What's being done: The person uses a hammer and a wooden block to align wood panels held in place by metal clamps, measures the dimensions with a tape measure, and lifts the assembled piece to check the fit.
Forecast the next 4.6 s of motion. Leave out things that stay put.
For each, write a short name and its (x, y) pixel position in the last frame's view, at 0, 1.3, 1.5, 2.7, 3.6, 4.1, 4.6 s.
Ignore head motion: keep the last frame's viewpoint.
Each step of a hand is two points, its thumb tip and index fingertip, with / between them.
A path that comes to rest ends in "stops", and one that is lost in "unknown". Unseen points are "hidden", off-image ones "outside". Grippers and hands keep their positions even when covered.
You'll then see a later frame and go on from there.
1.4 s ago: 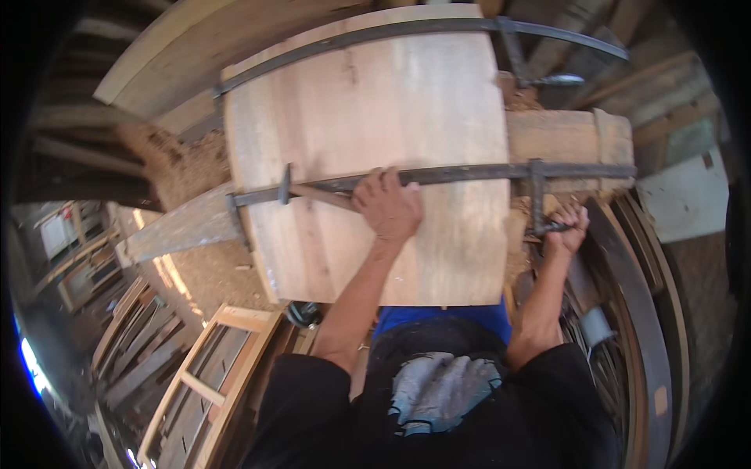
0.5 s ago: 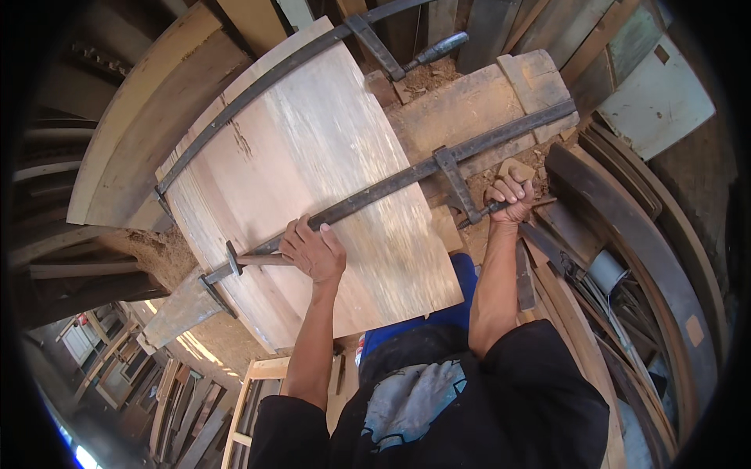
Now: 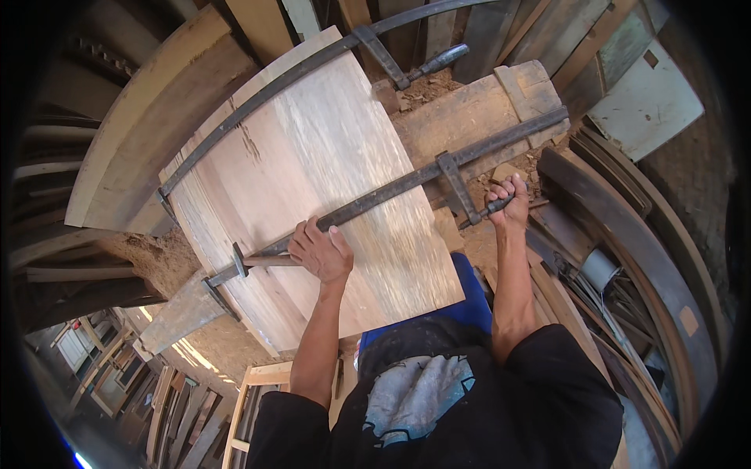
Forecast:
wooden-handled hammer: (266, 261) (272, 259) (274, 260) (309, 235) (252, 274) (237, 286) (249, 307)
long metal bar clamp: (378, 196) (375, 199) (362, 203) (334, 203) (292, 227) (284, 243) (297, 246)
left hand: (333, 231)/(315, 220) (339, 228)/(317, 218) (340, 227)/(317, 219) (248, 304)/(250, 300) (240, 308)/(254, 291) (239, 309)/(260, 300) (258, 326)/(278, 311)
right hand: (519, 175)/(514, 184) (517, 171)/(515, 180) (515, 167)/(515, 178) (516, 162)/(523, 172) (268, 310)/(261, 294) (252, 324)/(252, 310) (263, 336)/(262, 323)

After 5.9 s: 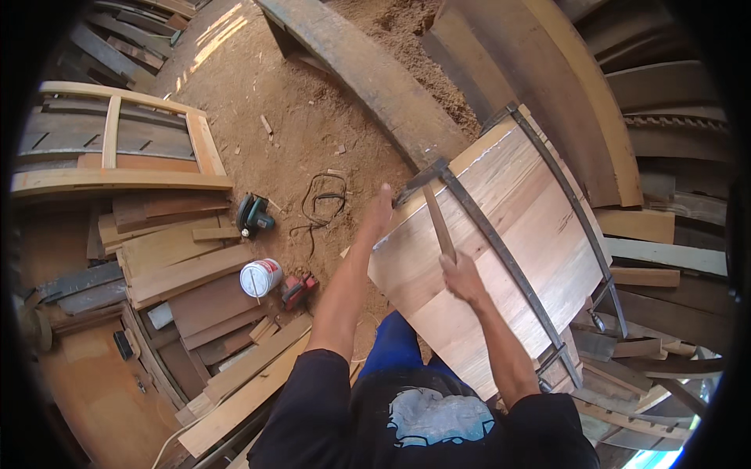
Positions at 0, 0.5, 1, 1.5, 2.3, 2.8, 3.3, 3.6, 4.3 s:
wooden-handled hammer: (438, 222) (469, 297) stops
long metal bar clamp: (510, 264) (521, 285) (518, 295) (516, 298) (502, 298) (497, 288) stops
left hand: (390, 184)/(401, 203) (408, 171)/(391, 178) (408, 167)/(388, 169) (410, 157)/(388, 159) (381, 146)/(366, 155) (386, 149)/(368, 161) stops
right hand: (448, 260)/(453, 268) (532, 379)/(532, 381) (538, 377)/(531, 379) (534, 383)/(529, 384) (533, 386)/(525, 387) (533, 386)/(527, 387) (530, 388)/(526, 389) (527, 388)/(522, 389) (534, 385)/(530, 387)

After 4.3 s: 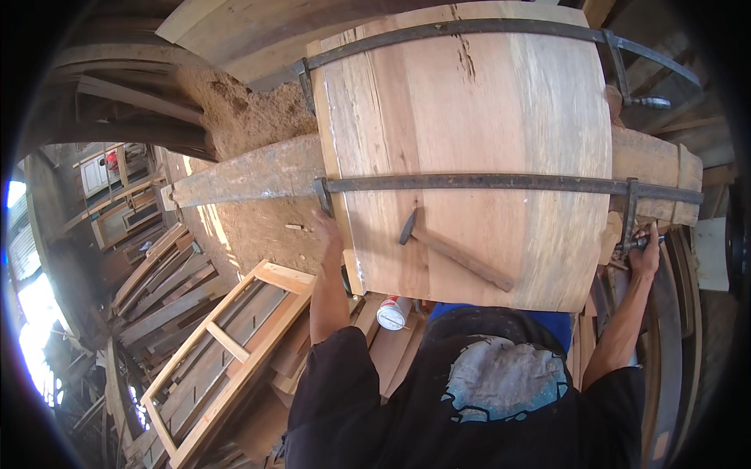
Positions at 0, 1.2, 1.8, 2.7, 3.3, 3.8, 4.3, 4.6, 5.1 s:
wooden-handled hammer: (452, 252) (437, 244) (355, 218) (371, 218) (463, 261) stops
long metal bar clamp: (505, 182) (475, 170) (453, 174) (461, 176) (518, 175) (530, 182) (531, 185) (508, 184) (506, 185)
left hand: (315, 207)/(324, 213) (344, 223)/(356, 222) (353, 220)/(361, 226) (351, 222)/(359, 224) (329, 211)/(337, 216) (321, 203)/(328, 213) (323, 205)/(324, 210) (322, 207)/(321, 211) (314, 210)/(320, 210)
right hand: (653, 224)/(651, 230) (471, 280)/(477, 255) (387, 227)/(382, 205) (402, 241)/(418, 235) (659, 226)/(657, 231) (648, 231)/(647, 235) (655, 228)/(649, 235) (653, 227)/(649, 232) (654, 225)/(651, 229)

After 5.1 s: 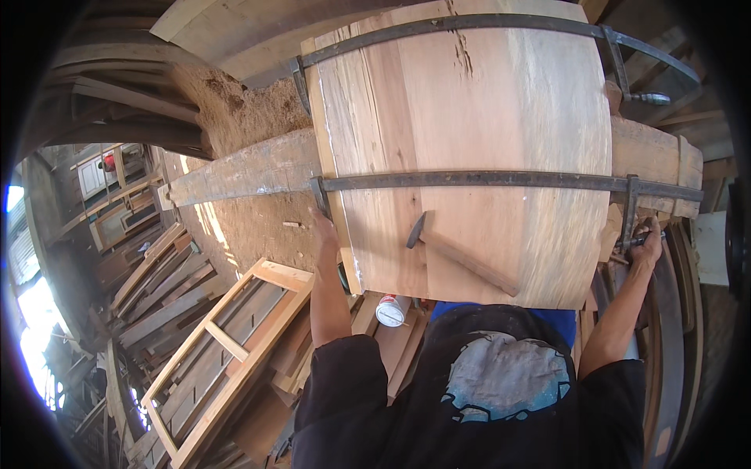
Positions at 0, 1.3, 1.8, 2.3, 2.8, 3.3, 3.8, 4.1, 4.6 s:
long metal bar clamp: (505, 178) (510, 178) (506, 180) (506, 180) (506, 181) (505, 181) (529, 183) (522, 179) (499, 183)
left hand: (311, 207)/(317, 206) (319, 204)/(315, 204) (314, 204)/(320, 214) (312, 205)/(324, 208) (313, 204)/(323, 211) (318, 202)/(324, 205) (311, 205)/(319, 204) (312, 207)/(317, 205) (325, 212)/(324, 209)
right hand: (654, 218)/(651, 222) (657, 221)/(651, 228) (653, 220)/(649, 227) (655, 220)/(651, 224) (657, 222)/(652, 227) (658, 226)/(654, 229) (664, 231)/(656, 228) (655, 221)/(650, 226) (666, 235)/(660, 234)

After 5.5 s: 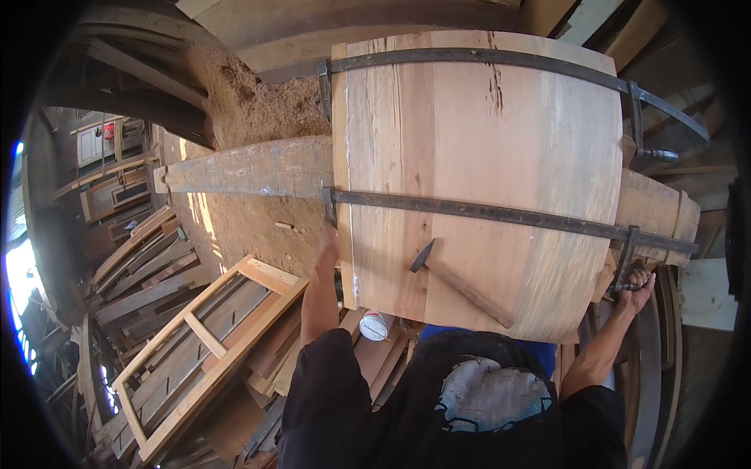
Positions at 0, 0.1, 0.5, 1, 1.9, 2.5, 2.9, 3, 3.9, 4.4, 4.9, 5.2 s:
long metal bar clamp: (507, 216) (511, 213) (538, 219) (513, 215) (508, 213) (513, 215) (514, 216) (527, 219) (520, 222) (538, 226) (530, 224) (522, 222)
left hand: (331, 221)/(328, 221) (335, 215)/(329, 211) (314, 212)/(305, 217) (325, 211)/(334, 219) (335, 251)/(349, 257) (332, 251)/(351, 252) (323, 211)/(336, 210) (324, 209)/(329, 210) (323, 213)/(318, 217) (312, 211)/(310, 219) (314, 213)/(312, 218) (319, 218)/(316, 219)

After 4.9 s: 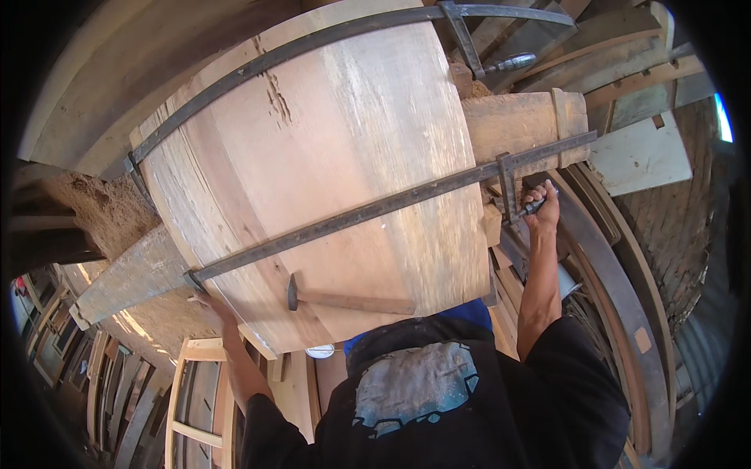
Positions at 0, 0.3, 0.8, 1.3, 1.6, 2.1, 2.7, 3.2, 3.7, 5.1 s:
long metal bar clamp: (385, 205) (376, 206) (377, 207) (390, 204) (383, 207) (370, 206) (364, 211) (356, 217) (348, 213) (349, 209)
left hand: (197, 293)/(201, 294) (203, 294)/(204, 293) (191, 304)/(193, 298) (196, 295)/(193, 295) (196, 294)/(198, 293) (205, 283)/(203, 282) (205, 297)/(208, 295) (205, 298)/(210, 294) (208, 294)/(217, 285) (209, 297)/(221, 284)

